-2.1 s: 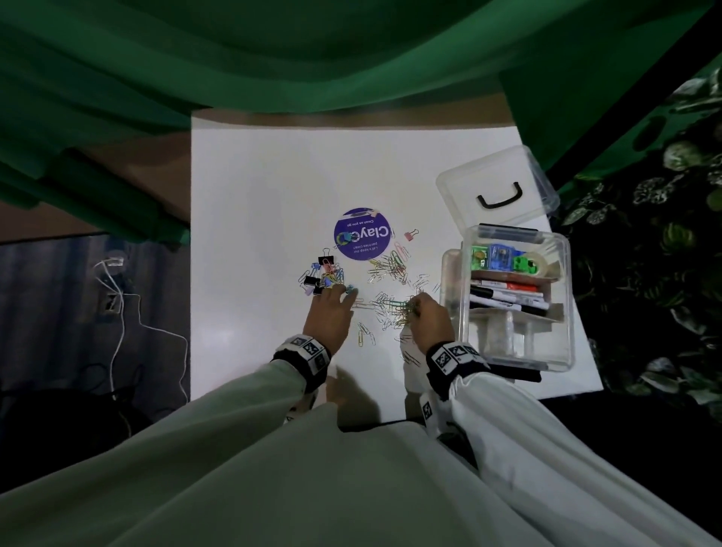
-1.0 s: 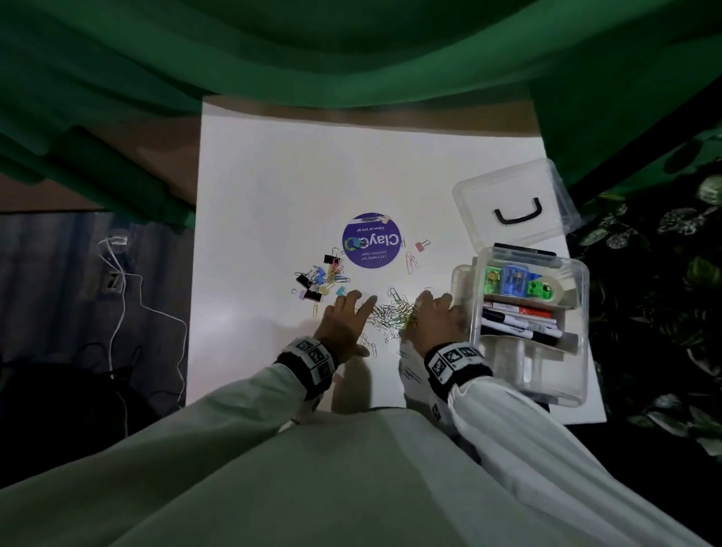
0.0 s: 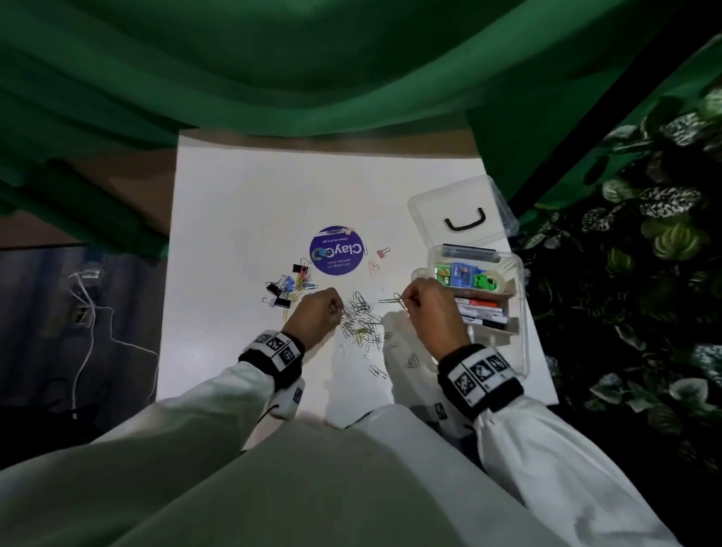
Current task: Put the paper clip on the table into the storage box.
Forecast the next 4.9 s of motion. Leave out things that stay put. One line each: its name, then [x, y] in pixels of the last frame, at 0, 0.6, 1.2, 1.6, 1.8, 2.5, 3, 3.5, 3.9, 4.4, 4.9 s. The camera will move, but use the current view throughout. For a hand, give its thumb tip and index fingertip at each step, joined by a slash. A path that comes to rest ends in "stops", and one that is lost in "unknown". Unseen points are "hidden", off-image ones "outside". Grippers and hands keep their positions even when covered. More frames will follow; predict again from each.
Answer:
bunch of paper clips: [361, 318] [457, 324] [356, 315] [357, 320] [351, 325] [350, 327] [350, 323] [382, 309] [450, 337] [344, 325] [344, 325]
left hand: [338, 314]/[339, 311] [451, 336]/[455, 333] [354, 268]/[368, 245] [335, 313]/[353, 293] [332, 335]/[339, 301] [340, 344]/[341, 313] [328, 320]/[330, 318] [362, 318]/[365, 315] [446, 340]/[450, 336] [392, 342]/[397, 340] [365, 362]/[386, 344]
right hand: [411, 300]/[404, 302] [463, 343]/[455, 336] [368, 327]/[376, 308] [365, 340]/[379, 305] [370, 322]/[373, 297] [361, 346]/[363, 316] [372, 321]/[373, 320] [404, 307]/[406, 305] [462, 348]/[456, 344] [412, 348]/[402, 336] [428, 337]/[422, 330]

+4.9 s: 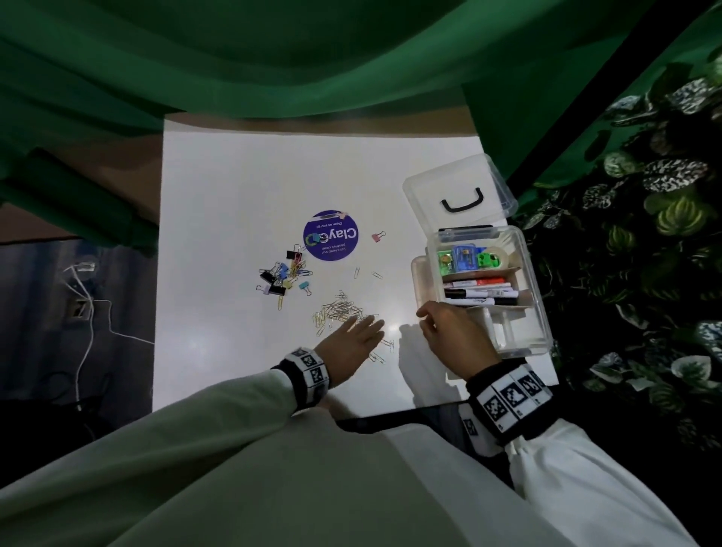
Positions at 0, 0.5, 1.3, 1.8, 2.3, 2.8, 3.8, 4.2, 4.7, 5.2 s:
bunch of paper clips: [340, 311] [349, 317] [347, 317] [348, 321] [459, 305] [460, 302] [343, 317] [345, 318] [433, 297] [463, 312]
left hand: [362, 348]/[382, 330] [331, 304]/[347, 271] [340, 325]/[345, 305] [341, 314]/[340, 313] [449, 316]/[449, 313] [444, 304]/[452, 289] [333, 322]/[333, 313] [322, 317]/[323, 318] [421, 301]/[421, 298] [450, 306]/[457, 304]
right hand: [424, 321]/[418, 314] [363, 315]/[370, 289] [362, 337]/[362, 316] [374, 311]/[368, 311] [472, 307]/[469, 308] [479, 313]/[469, 303] [359, 328]/[356, 321] [371, 316]/[363, 318] [449, 301]/[446, 300] [483, 325]/[470, 313]

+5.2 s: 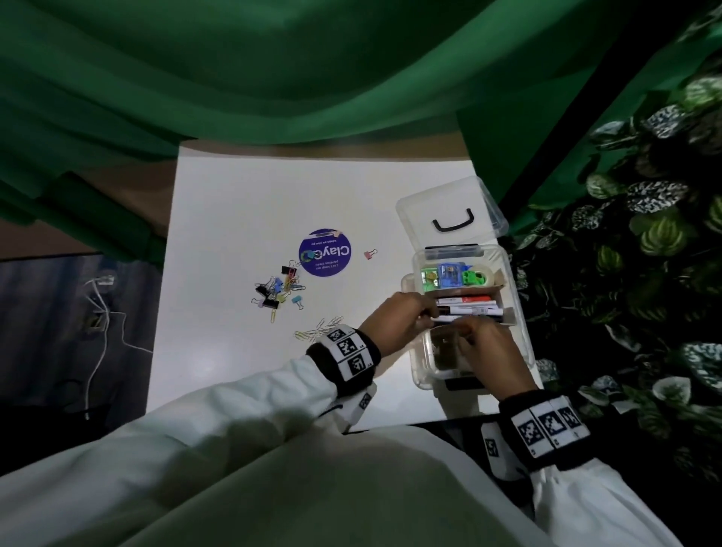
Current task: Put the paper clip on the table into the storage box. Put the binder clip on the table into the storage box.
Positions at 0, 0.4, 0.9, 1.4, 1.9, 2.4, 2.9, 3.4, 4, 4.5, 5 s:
bunch of paper clips: [443, 327] [331, 334] [335, 333] [328, 328] [356, 318] [443, 332] [439, 341] hidden hidden hidden hidden
left hand: [428, 321]/[435, 319] [306, 353]/[294, 320] [334, 360]/[322, 313] [323, 333]/[321, 330] [342, 318]/[343, 315] [436, 333]/[436, 331] [417, 315]/[421, 309] [256, 309]/[260, 294] [267, 303]/[257, 299] [264, 314]/[267, 301] [257, 313]/[268, 295]
right hand: [461, 340]/[448, 328] [368, 361]/[364, 350] [353, 342]/[348, 324] [342, 334]/[337, 329] [377, 318]/[372, 316] [453, 352]/[440, 345] [464, 322]/[448, 313] [295, 301]/[283, 289] [311, 302]/[292, 290] [323, 305]/[318, 298] [328, 307]/[308, 286]

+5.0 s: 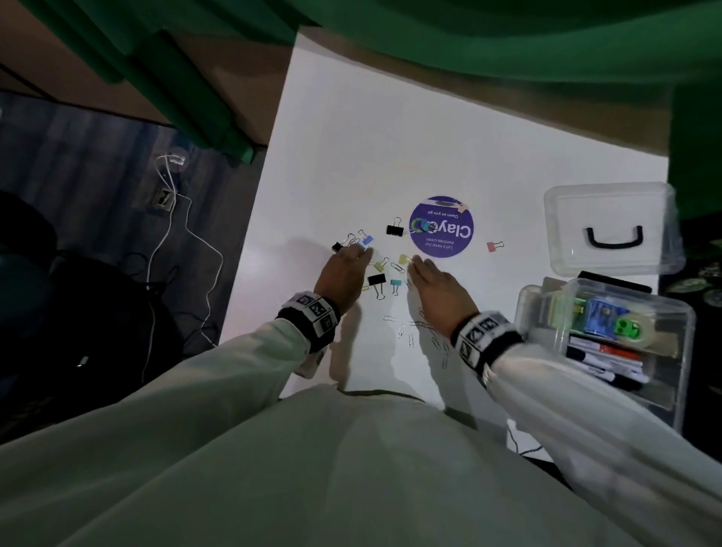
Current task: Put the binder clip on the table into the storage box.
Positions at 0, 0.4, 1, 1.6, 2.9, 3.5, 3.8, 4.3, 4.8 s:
bunch of paper clips: hidden hidden hidden hidden [420, 327] [395, 318] [431, 325] [435, 321] [523, 363]
black binder clip: [377, 280] [377, 280] [377, 280] [377, 280] [390, 279] [366, 268] stops
yellow binder clip: [404, 259] [411, 265] [421, 274] [418, 260] [416, 251] stops
left hand: [353, 278]/[369, 260] [344, 305]/[360, 281] [349, 287]/[369, 260] [343, 256]/[336, 239] [391, 308]/[405, 288] [369, 311]/[370, 293] [409, 347]/[404, 311] [415, 322]/[419, 319] [464, 339]/[465, 340]
right hand: [432, 296]/[415, 264] [433, 306]/[412, 277] [445, 296]/[432, 269] [424, 270]/[422, 271] [460, 325]/[453, 319] [423, 331]/[406, 308] [452, 342]/[471, 320] [452, 329]/[454, 326] [544, 372]/[554, 379]

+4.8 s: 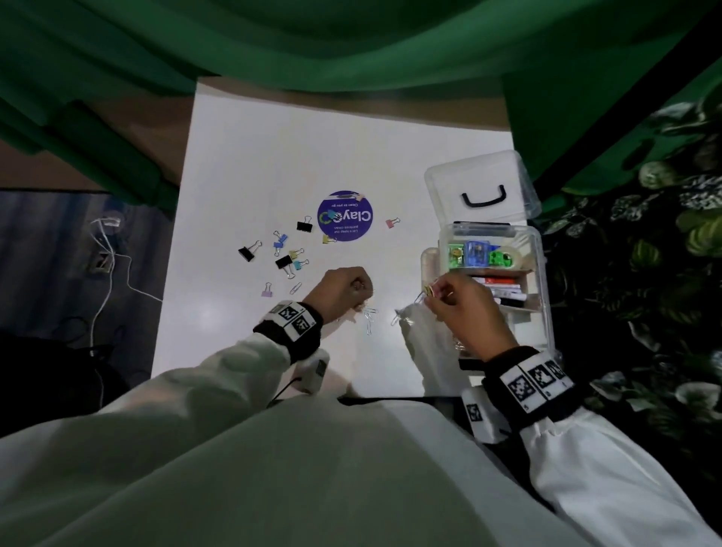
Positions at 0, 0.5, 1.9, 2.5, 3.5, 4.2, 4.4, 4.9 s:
bunch of paper clips: [415, 300] [463, 331] [348, 296] [356, 293] [459, 301] [355, 297] stops
left hand: [366, 293]/[367, 294] [462, 311]/[473, 298] [336, 299]/[340, 293] [337, 298]/[344, 297] [422, 280]/[425, 271] [345, 307]/[354, 285] [345, 298]/[349, 293] [338, 293]/[343, 288]
right hand: [427, 298]/[434, 300] [483, 328]/[480, 317] [355, 300]/[354, 300] [383, 286]/[376, 285] [462, 310]/[454, 304] [376, 312]/[371, 304] [372, 308]/[369, 304] [381, 311]/[371, 307]

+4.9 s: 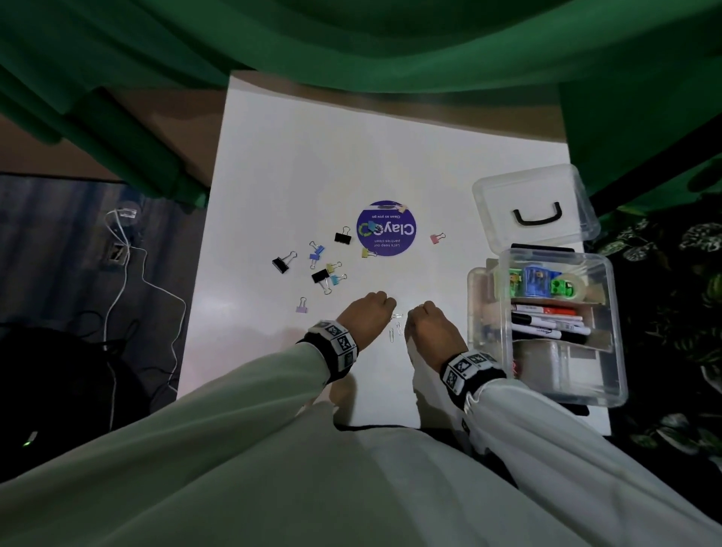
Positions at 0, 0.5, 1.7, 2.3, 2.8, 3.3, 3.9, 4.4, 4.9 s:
bunch of paper clips: [397, 320] [399, 326] [595, 369] hidden hidden hidden hidden [592, 408] [592, 408]
clear plastic storage box: [551, 325] [551, 325] [551, 325] [551, 325] [551, 325] [551, 325] [551, 325] [541, 327] [515, 312]
black binder clip: [343, 238] [343, 238] [343, 238] [343, 238] [343, 238] [343, 238] [373, 293] [375, 299] [384, 295]
black binder clip: [320, 275] [320, 275] [320, 275] [320, 275] [320, 275] [335, 279] [357, 304] [376, 325] [385, 327]
left hand: [378, 313]/[383, 308] [367, 311]/[363, 312] [538, 342]/[533, 340] [383, 282]/[385, 265] [330, 299]/[309, 257] [344, 290]/[330, 236] [362, 305]/[373, 291] [375, 304]/[375, 296] [385, 305]/[384, 295]
right hand: [425, 335]/[413, 330] [390, 332]/[401, 321] [549, 352]/[551, 360] [444, 291]/[442, 292] [369, 264]/[383, 254] [384, 289]/[385, 288] [493, 317]/[482, 315] [577, 358]/[572, 341] [579, 373]/[588, 343]

